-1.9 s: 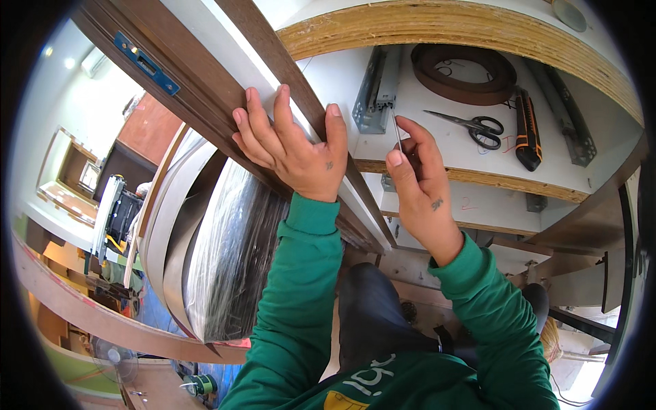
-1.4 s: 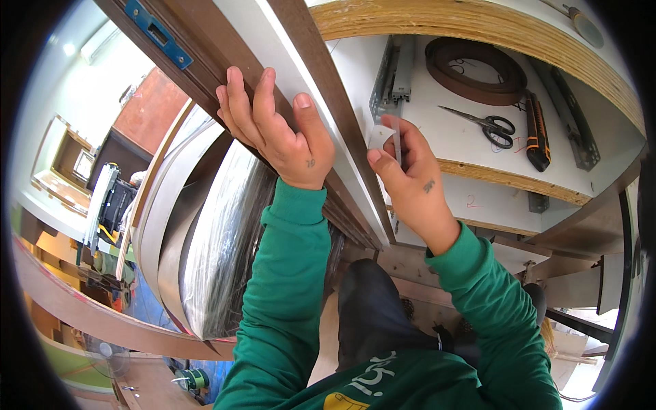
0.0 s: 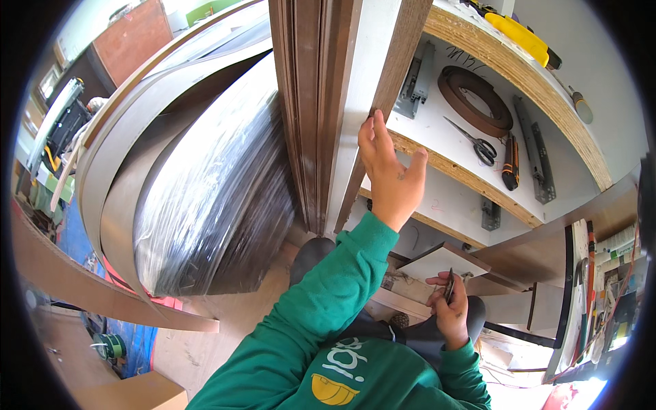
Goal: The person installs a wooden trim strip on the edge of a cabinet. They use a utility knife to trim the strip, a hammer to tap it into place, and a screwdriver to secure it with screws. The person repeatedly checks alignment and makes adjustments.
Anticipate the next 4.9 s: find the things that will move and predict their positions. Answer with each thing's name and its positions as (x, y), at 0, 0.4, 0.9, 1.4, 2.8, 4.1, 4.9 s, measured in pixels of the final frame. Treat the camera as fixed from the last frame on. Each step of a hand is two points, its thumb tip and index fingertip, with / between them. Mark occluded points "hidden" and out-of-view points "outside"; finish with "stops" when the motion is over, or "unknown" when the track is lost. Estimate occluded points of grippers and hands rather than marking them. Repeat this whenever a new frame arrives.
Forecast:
short brown edge banding offcut: (449, 286) (454, 280) (509, 173) (446, 120) stops
claw hammer with teal handle: (579, 285) (579, 285) (579, 285) (579, 285) (578, 288) (472, 228) (384, 159)
left hand: (421, 152)/(376, 114) (418, 148)/(376, 113) (412, 269)/(410, 251) (381, 205)/(356, 183) (378, 181)/(351, 157) (389, 180)/(360, 152) (372, 199)/(384, 188)
right hand: (438, 298)/(440, 275) (440, 288)/(442, 266) (500, 173)/(490, 162) (447, 136)/(448, 111) (581, 308)/(582, 302) (471, 240)/(470, 236) (370, 162)/(368, 170)

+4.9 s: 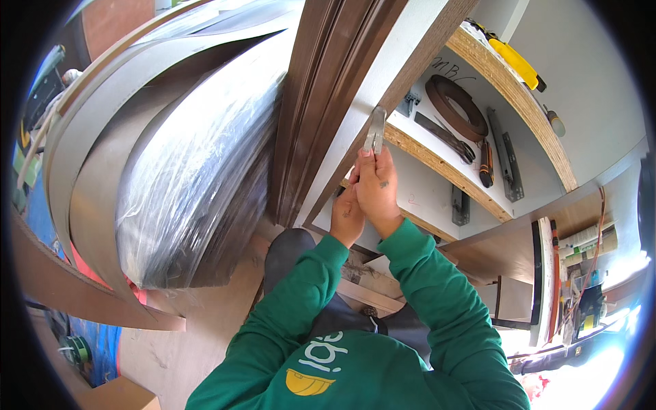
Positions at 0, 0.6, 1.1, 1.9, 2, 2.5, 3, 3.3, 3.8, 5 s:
claw hammer with teal handle: (373, 152) (369, 141) (385, 133) (438, 134) (436, 134) (428, 135) (415, 154) (405, 173) (410, 188) (332, 224)
left hand: (358, 189)/(367, 181) (354, 171)/(357, 169) (366, 167)/(369, 166) (399, 151)/(374, 116) (400, 150)/(375, 114) (392, 156)/(373, 124) (371, 243)/(366, 232) (370, 242)/(365, 233) (376, 237)/(380, 222) (328, 240)/(318, 209)
right hand: (364, 153)/(360, 161) (364, 143)/(361, 142) (374, 133)/(370, 118) (427, 136)/(426, 124) (424, 134)/(425, 125) (417, 134)/(420, 133) (394, 153)/(401, 152) (380, 170)/(384, 168) (390, 188)/(389, 184) (335, 235)/(327, 231)

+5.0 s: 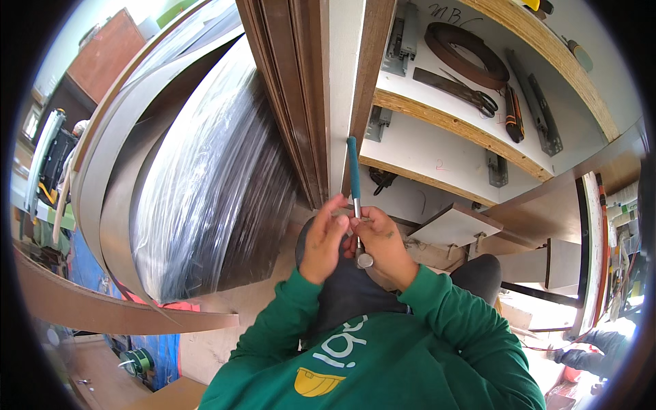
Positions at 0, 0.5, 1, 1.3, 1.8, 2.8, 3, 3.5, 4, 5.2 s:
claw hammer with teal handle: (357, 205) (345, 203) (346, 198) (345, 197) (342, 198) (347, 166) (358, 205) (341, 162) (340, 164) (393, 257)
left hand: (348, 226)/(335, 193) (353, 240)/(347, 208) (353, 238)/(364, 231) (345, 234)/(358, 232) (341, 236)/(355, 236) (350, 222)/(367, 221) (359, 253)/(377, 248) (355, 219)/(372, 212) (345, 227)/(363, 214) (438, 254)/(423, 240)
right hand: (353, 220)/(347, 216) (345, 194)/(340, 202) (348, 152)/(340, 166) (349, 147)/(342, 163) (346, 140)/(339, 156) (348, 104)/(343, 117) (360, 135)/(353, 151) (332, 117)/(340, 102) (346, 100)/(338, 110) (395, 265)/(391, 256)

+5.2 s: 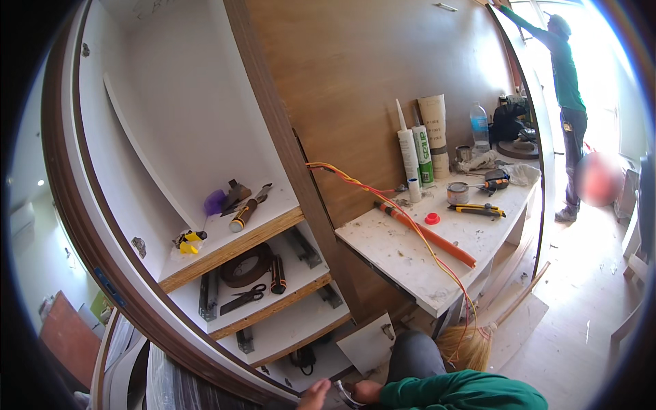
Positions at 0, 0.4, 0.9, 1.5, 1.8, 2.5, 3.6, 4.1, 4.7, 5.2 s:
claw hammer with teal handle: (348, 397) (353, 391) (355, 390) (353, 390) (353, 390) (350, 388) (351, 390) (352, 391) (332, 391) (332, 397)
left hand: (324, 378)/(324, 377) (285, 393)/(274, 391) (288, 395)/(279, 394) (286, 397)/(278, 395) (286, 396)/(277, 394) (285, 396)/(277, 395) (285, 397)/(277, 395) (286, 397)/(275, 395) (265, 395)/(262, 396) (266, 395)/(261, 399)
right hand: (353, 400)/(349, 397) (351, 396)/(352, 393) (351, 395)/(352, 393) (350, 397)/(352, 395) (350, 395)/(352, 394) (347, 395)/(351, 393) (346, 395)/(352, 393) (344, 396)/(350, 394) (329, 399)/(332, 397) (339, 407)/(324, 394)

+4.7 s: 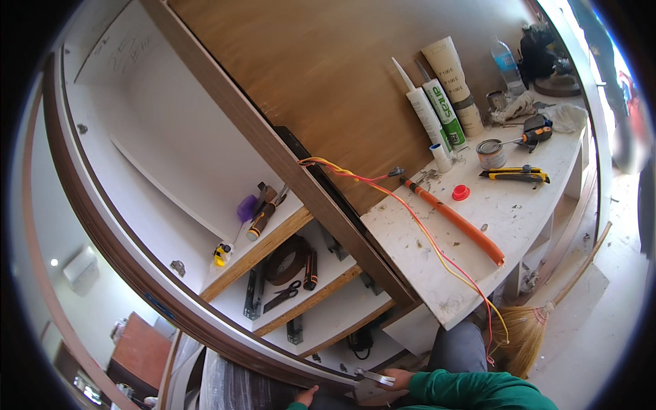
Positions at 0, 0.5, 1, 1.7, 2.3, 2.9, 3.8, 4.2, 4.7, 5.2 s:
claw hammer with teal handle: (377, 378) (374, 385) (375, 390) (379, 385) (379, 383) (380, 383) hidden hidden (389, 377) (401, 358)
left hand: (316, 381)/(315, 383) (319, 381)/(315, 385) (322, 381)/(315, 384) (324, 382)/(316, 382) (326, 379)/(318, 381) (327, 379)/(322, 382) (339, 374)/(334, 377) (356, 360)/(351, 364) (370, 364)/(367, 367) (387, 371)/(385, 373)
right hand: (373, 387)/(377, 384) (378, 396)/(368, 382) (381, 400)/(370, 384) (384, 395)/(372, 378) (386, 392)/(375, 380) (384, 392)/(377, 381) (381, 386)/(377, 378) (379, 378)/(379, 372) (379, 379)/(382, 377) (379, 365)/(388, 364)

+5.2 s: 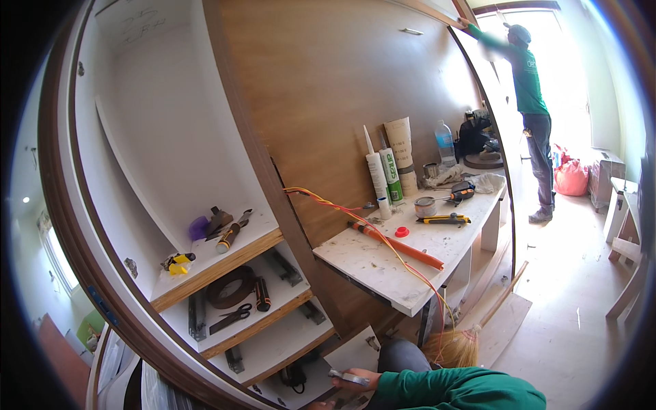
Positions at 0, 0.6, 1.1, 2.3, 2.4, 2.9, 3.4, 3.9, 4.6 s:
claw hammer with teal handle: (351, 378) (355, 378) (355, 377) (353, 382) (353, 382) (353, 383) (355, 385) (358, 386) (363, 388)
left hand: (335, 396)/(331, 400) (335, 391)/(331, 397) (335, 389)/(331, 396) (334, 391)/(332, 400) (334, 391)/(332, 400) (334, 392)/(333, 402) (333, 394)/(333, 405) (335, 399)/outside outside
right hand: (333, 385)/(337, 386) (344, 383)/(345, 381) (345, 382)/(345, 380) (350, 387)/(345, 383) (350, 387)/(345, 383) (350, 388)/(344, 383) (351, 388)/(345, 384) (352, 390)/(347, 385) (356, 390)/(351, 387)

